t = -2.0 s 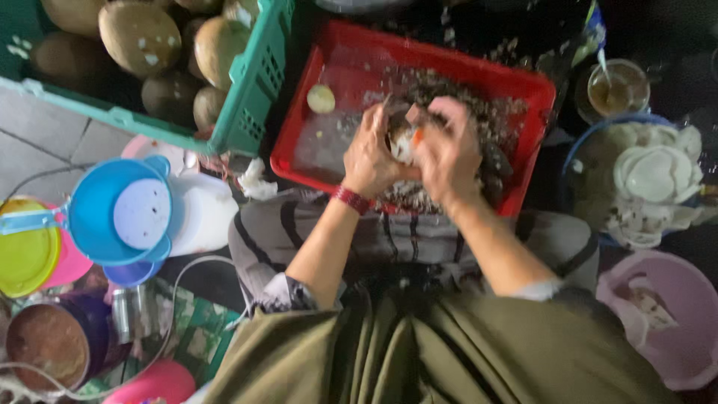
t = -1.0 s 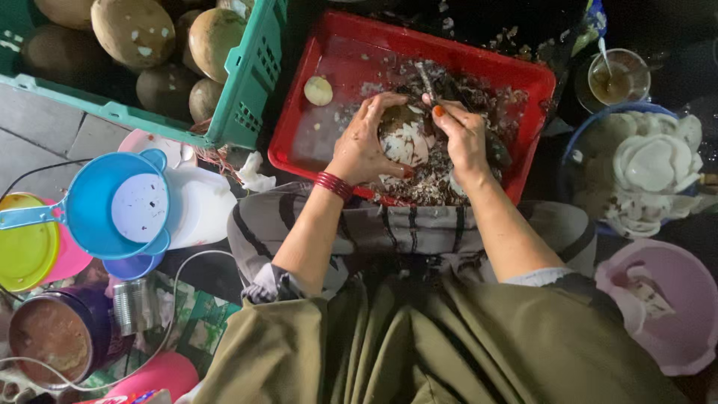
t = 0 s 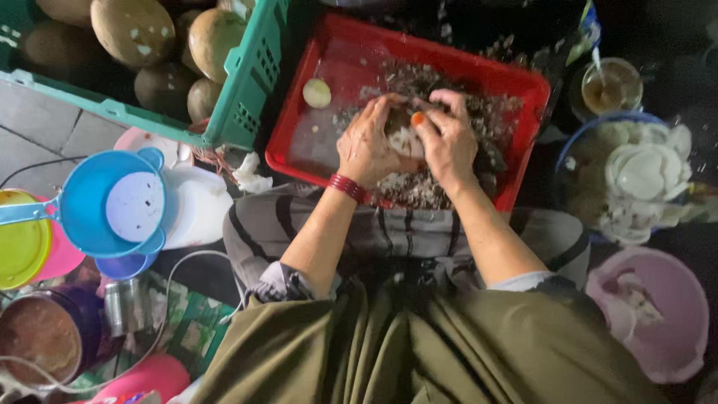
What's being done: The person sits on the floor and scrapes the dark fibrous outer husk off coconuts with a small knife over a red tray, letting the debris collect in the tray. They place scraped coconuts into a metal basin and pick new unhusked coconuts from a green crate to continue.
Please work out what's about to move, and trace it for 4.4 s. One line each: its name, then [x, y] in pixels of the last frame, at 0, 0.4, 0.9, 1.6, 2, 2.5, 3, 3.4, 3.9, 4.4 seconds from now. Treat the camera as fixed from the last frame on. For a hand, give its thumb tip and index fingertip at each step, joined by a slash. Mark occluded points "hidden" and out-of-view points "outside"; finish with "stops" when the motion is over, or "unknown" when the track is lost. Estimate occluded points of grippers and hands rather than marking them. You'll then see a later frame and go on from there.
small knife: [413, 105] [417, 87] [423, 87] [394, 137] [401, 116] [387, 123] [421, 99] [411, 94] [412, 94] [382, 138]
left hand: [414, 163]/[402, 102] [404, 167]/[398, 98] [404, 165]/[394, 93] [413, 167]/[403, 98] [411, 168]/[393, 110] [417, 143]/[402, 93] [409, 170]/[372, 122] [409, 180]/[389, 102] [408, 166]/[386, 103] [411, 166]/[397, 104]
right hand: [412, 116]/[416, 106] [428, 107]/[416, 102] [430, 117]/[424, 104] [412, 143]/[407, 124] [414, 135]/[413, 124] [413, 137]/[408, 116] [427, 120]/[418, 109] [426, 118]/[416, 110] [424, 122]/[417, 113] [407, 143]/[406, 126]

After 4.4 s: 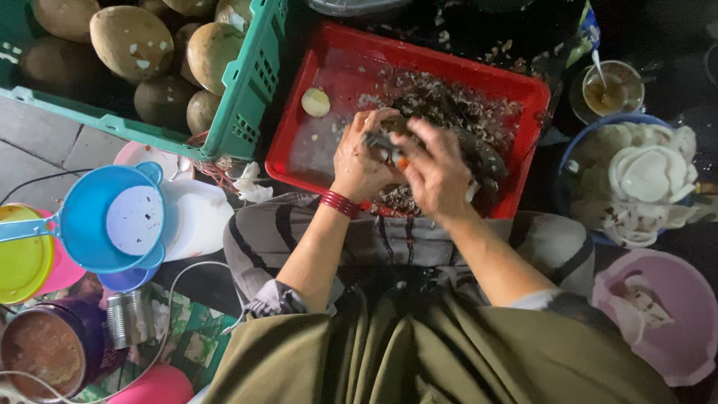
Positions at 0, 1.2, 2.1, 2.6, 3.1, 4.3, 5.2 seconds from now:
small knife: [381, 145] [415, 117] [381, 128] [411, 105] [412, 115] [404, 111] [409, 114]
curved piece of coconut flesh: [393, 144] [408, 144] [395, 144] [402, 146] [400, 145] [400, 140] [405, 144]
right hand: [407, 149]/[406, 132] [430, 130]/[427, 117] [408, 133]/[403, 117] [418, 125]/[412, 114] [424, 130]/[424, 122] [419, 123]/[423, 118] [414, 121]/[410, 104]

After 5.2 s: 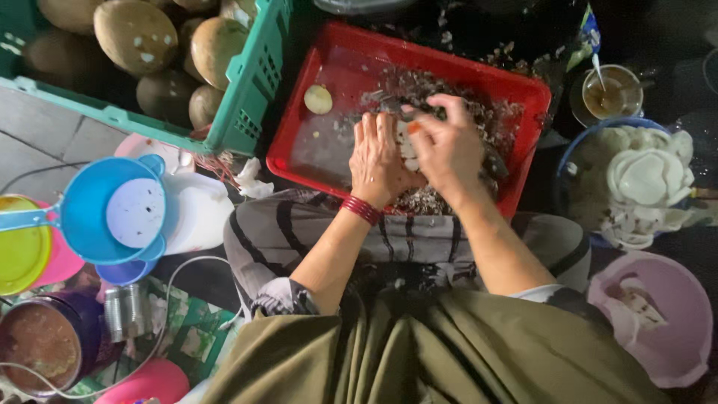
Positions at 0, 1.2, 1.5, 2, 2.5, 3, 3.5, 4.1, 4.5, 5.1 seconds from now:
small knife: [411, 113] [417, 116] [407, 118] [416, 102] [418, 117] [413, 116] [392, 130] [420, 98] [410, 97] [403, 96]
curved piece of coconut flesh: [406, 144] [392, 132] [389, 134] [396, 139] [399, 137] [397, 137] [394, 139] [409, 147] stops
left hand: [414, 176]/[391, 119] [406, 171]/[367, 108] [404, 169]/[379, 101] [410, 180]/[386, 110] [406, 173]/[389, 110] [407, 172]/[394, 110] [406, 170]/[398, 108] [394, 184]/[407, 123] [407, 174]/[394, 119] [410, 174]/[387, 116]
right hand: [416, 120]/[412, 103] [420, 133]/[417, 126] [416, 134]/[422, 113] [425, 126]/[416, 115] [424, 130]/[421, 121] [421, 135]/[419, 120] [407, 136]/[406, 121] [431, 121]/[424, 116] [416, 123]/[418, 120] [416, 121]/[414, 117]

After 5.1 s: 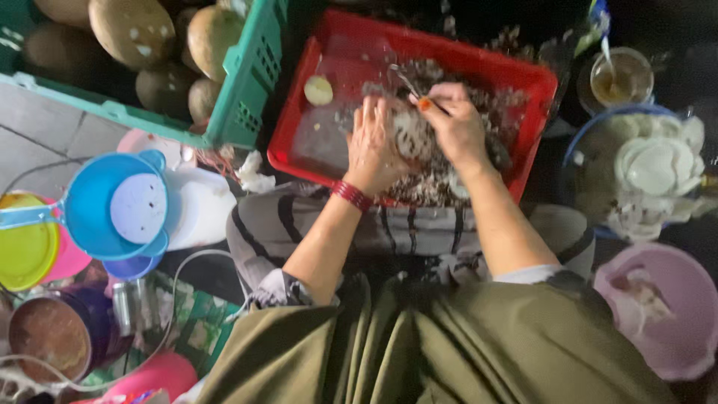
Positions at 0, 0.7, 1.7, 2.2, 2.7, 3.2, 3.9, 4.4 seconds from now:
small knife: [406, 83] [413, 102] [425, 84] [433, 78] [376, 131] [433, 90] [429, 79] [422, 81]
curved piece of coconut flesh: [409, 132] [398, 129] [397, 124] [403, 125] [409, 118] [411, 127] [413, 124] [387, 137]
left hand: [413, 163]/[389, 105] [413, 154]/[398, 97] [413, 160]/[383, 98] [406, 160]/[377, 87] [414, 140]/[402, 90] [413, 165]/[404, 104] [410, 164]/[415, 96] [386, 154]/[357, 122]
right hand: [420, 109]/[417, 105] [422, 115]/[419, 99] [426, 113]/[416, 110] [439, 108]/[425, 101] [401, 136]/[400, 115] [421, 122]/[422, 116] [436, 91]/[439, 100] [429, 106]/[424, 114]

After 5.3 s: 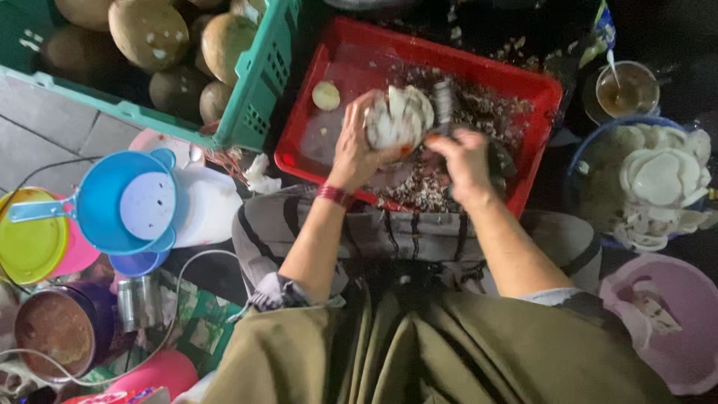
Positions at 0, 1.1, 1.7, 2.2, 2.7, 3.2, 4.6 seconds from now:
small knife: [443, 107] [467, 101] [456, 47] [414, 62] [402, 92] [429, 55] [424, 89]
curved piece of coconut flesh: [398, 118] [333, 99] [331, 93] [381, 88] [396, 79] [388, 76] [395, 53]
left hand: [403, 149]/[375, 93] [341, 116]/[311, 82] [289, 97]/[341, 83] [354, 73]/[370, 56] [360, 67]/[386, 62] [361, 63]/[375, 47] [358, 56]/[379, 39]
right hand: [435, 143]/[429, 138] [478, 117]/[472, 110] [472, 99]/[478, 89] [440, 95]/[440, 94] [439, 93]/[434, 95] [446, 91]/[452, 105] [437, 100]/[446, 107]

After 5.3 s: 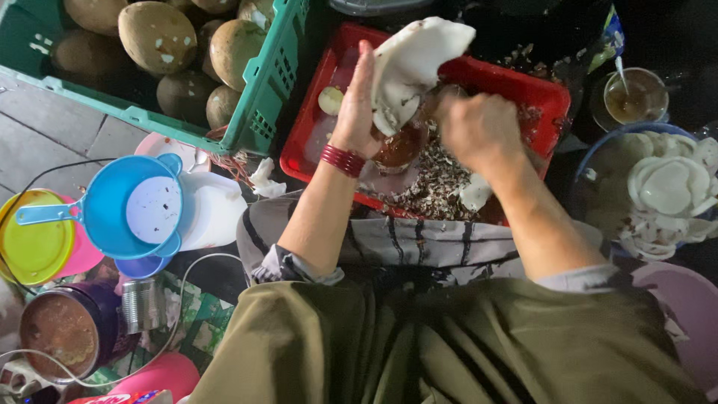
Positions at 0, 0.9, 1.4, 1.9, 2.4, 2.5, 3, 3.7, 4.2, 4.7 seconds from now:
small knife: [424, 107] [395, 115] [461, 115] [440, 102] [437, 99] [435, 101] [454, 78] [408, 102] [421, 95] [411, 123]
curved piece of coconut flesh: [411, 65] [399, 40] [416, 92] hidden hidden hidden [436, 349] [408, 63] [423, 53] [416, 52]
left hand: [362, 50]/[407, 48] [355, 36]/[380, 20] [369, 127]/[401, 71] outside/[558, 344] outside outside [390, 351]/[527, 305] [372, 76]/[387, 35] [383, 79]/[394, 28] [384, 83]/[394, 28]
right hand: [436, 112]/[441, 116] [425, 130]/[432, 131] [470, 119]/[481, 121] [459, 133]/[470, 133] [458, 133]/[467, 132] [458, 134]/[465, 133] [456, 108]/[458, 117] [434, 117]/[449, 129] [433, 124]/[447, 132] [432, 132]/[441, 145]

